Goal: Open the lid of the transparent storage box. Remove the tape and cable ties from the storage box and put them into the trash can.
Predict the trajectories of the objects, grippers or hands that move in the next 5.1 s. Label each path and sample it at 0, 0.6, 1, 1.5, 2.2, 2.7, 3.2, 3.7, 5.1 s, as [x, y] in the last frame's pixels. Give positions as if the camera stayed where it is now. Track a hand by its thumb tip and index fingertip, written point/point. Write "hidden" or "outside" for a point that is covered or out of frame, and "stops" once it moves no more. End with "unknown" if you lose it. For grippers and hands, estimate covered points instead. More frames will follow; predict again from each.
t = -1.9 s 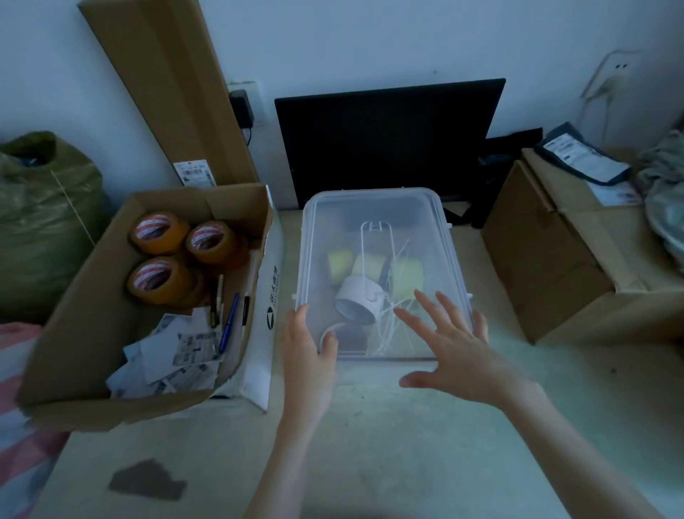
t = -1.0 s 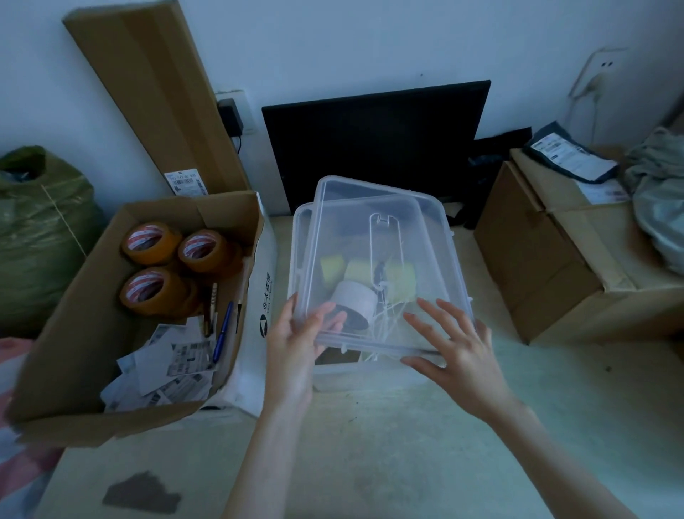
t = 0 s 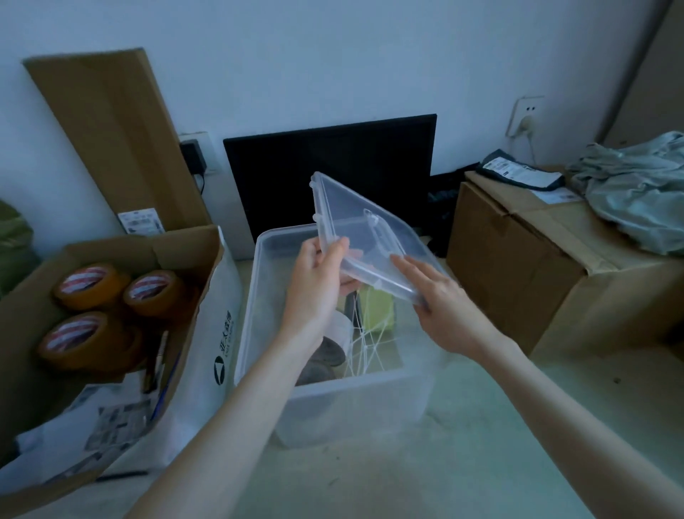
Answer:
transparent plastic lid: [376, 244] [428, 266] [471, 291] [472, 307] [491, 312] stops
white tape roll: [335, 338] [335, 338] [335, 338] [335, 338] [335, 338] [335, 338] [335, 338] [335, 338] [341, 284]
left hand: [343, 237]/[344, 242] [348, 353]/[346, 349] [363, 394]/[321, 392] [366, 385]/[338, 416] [362, 447]/[311, 455] [313, 338]/[314, 337] [319, 349]/[316, 314] [304, 302]/[310, 292] [320, 336]/[329, 283]
right hand: [421, 297]/[393, 250] [469, 307]/[454, 271] [476, 326]/[484, 299] [461, 354]/[461, 382] [431, 328]/[421, 330] [388, 310]/[371, 303] [369, 316]/[348, 303] [366, 341]/[345, 337] [358, 271]/[347, 294]

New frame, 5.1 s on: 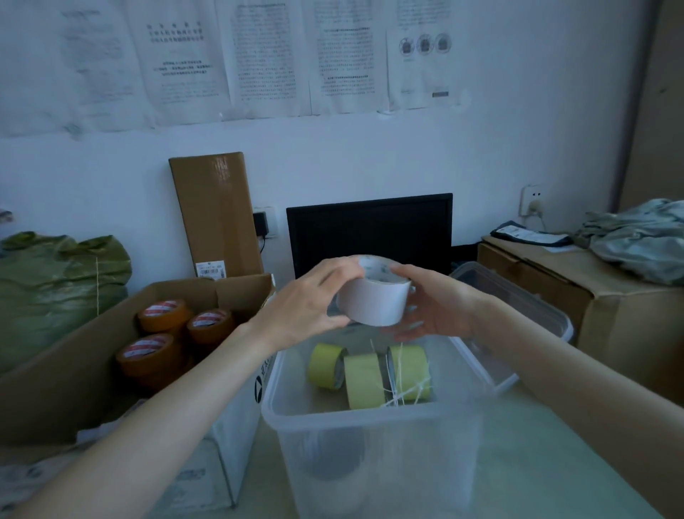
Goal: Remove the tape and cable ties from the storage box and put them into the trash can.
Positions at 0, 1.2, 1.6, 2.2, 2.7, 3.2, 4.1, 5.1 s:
white tape roll: [373, 291] [413, 287] [432, 285] outside outside outside outside outside
pale yellow tape roll: [364, 380] [346, 353] [340, 277] [592, 425] outside outside outside outside
left hand: [355, 317]/[364, 271] [346, 332]/[343, 320] [323, 268]/[333, 261] [582, 381]/[598, 408] outside outside outside outside
right hand: [387, 270]/[378, 293] [418, 278]/[426, 275] [439, 273]/[442, 271] outside outside outside outside outside

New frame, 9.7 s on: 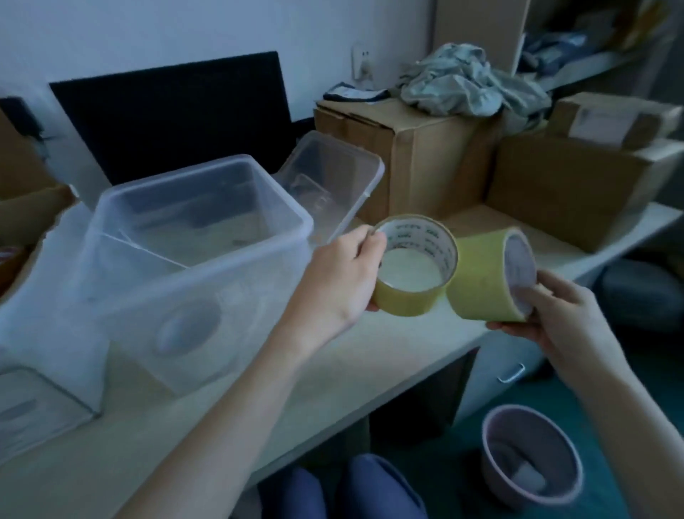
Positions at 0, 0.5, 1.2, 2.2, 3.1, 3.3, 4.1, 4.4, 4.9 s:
narrow yellow tape roll: [413, 264] [566, 418] [510, 440] [513, 451] stops
wide yellow-green tape roll: [491, 275] [627, 430] [576, 465] [557, 459] [539, 476] stops
beige tape roll: [192, 336] [192, 336] [192, 336] [192, 336] [192, 336] [192, 336] [192, 336] [192, 336] [188, 286]
left hand: [378, 224]/[385, 247] [558, 366]/[551, 386] [518, 408]/[514, 408] [501, 404]/[514, 408] [567, 322]/[596, 332] [505, 282]/[526, 292] [134, 188]/[156, 196] [190, 244]/[185, 240] unknown
right hand: [515, 288]/[498, 272] [642, 460]/[637, 437] [592, 479]/[598, 472] [588, 472]/[587, 466] [613, 346]/[607, 339] [537, 301]/[530, 296] [225, 175]/[210, 175] [199, 189]/[191, 191] [236, 216]/[238, 225]

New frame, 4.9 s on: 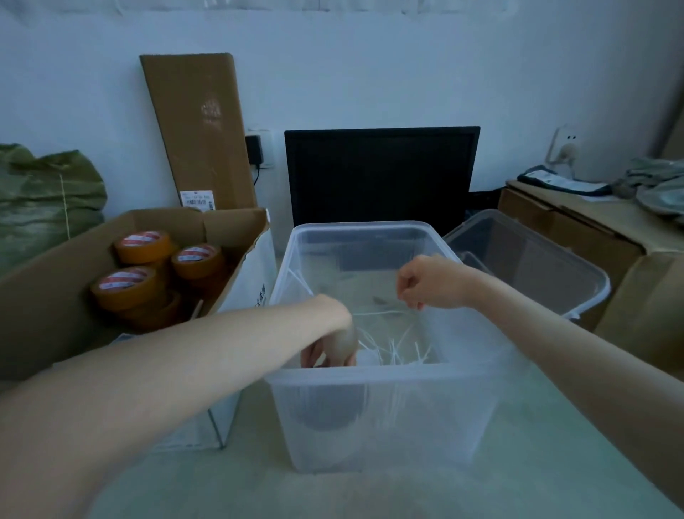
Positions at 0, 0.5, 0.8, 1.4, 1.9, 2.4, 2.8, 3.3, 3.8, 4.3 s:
beige tape roll: [345, 356] [359, 301] [406, 236] outside outside outside outside outside outside outside
right hand: [407, 291]/[405, 301] [409, 253]/[405, 257] [436, 224]/[428, 220] outside outside outside outside outside outside outside

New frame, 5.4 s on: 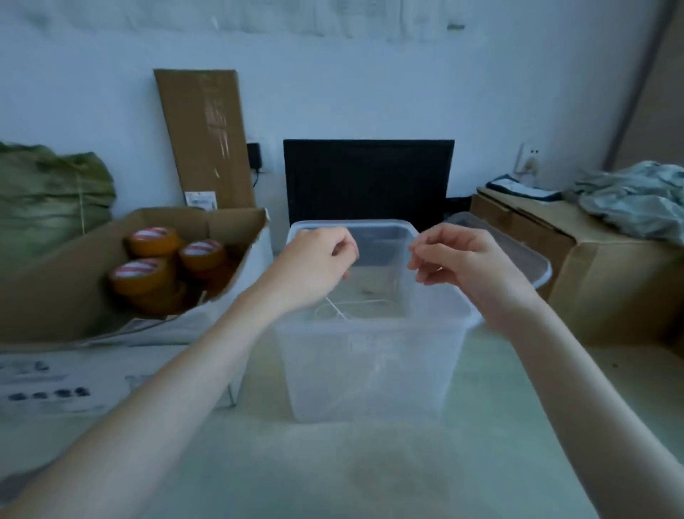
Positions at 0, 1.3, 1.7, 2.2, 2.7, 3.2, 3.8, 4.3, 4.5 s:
white cable tie: [337, 309] [316, 215] [303, 202] [304, 220] [303, 219] [304, 212] [338, 196] [317, 192] [315, 195]
bunch of white cable ties: [374, 369] [374, 369] [374, 369] [363, 325] [353, 286] [377, 177] [362, 193] [343, 200] [337, 204]
left hand: [352, 243]/[360, 258] [314, 215]/[328, 222] [301, 185]/[313, 183] [309, 210]/[320, 211] [308, 209]/[319, 212] [306, 188]/[323, 207] [361, 194]/[362, 201] [317, 184]/[326, 192] [311, 181]/[321, 191]
right hand: [417, 251]/[412, 255] [395, 255]/[386, 263] [396, 332]/[374, 316] unknown

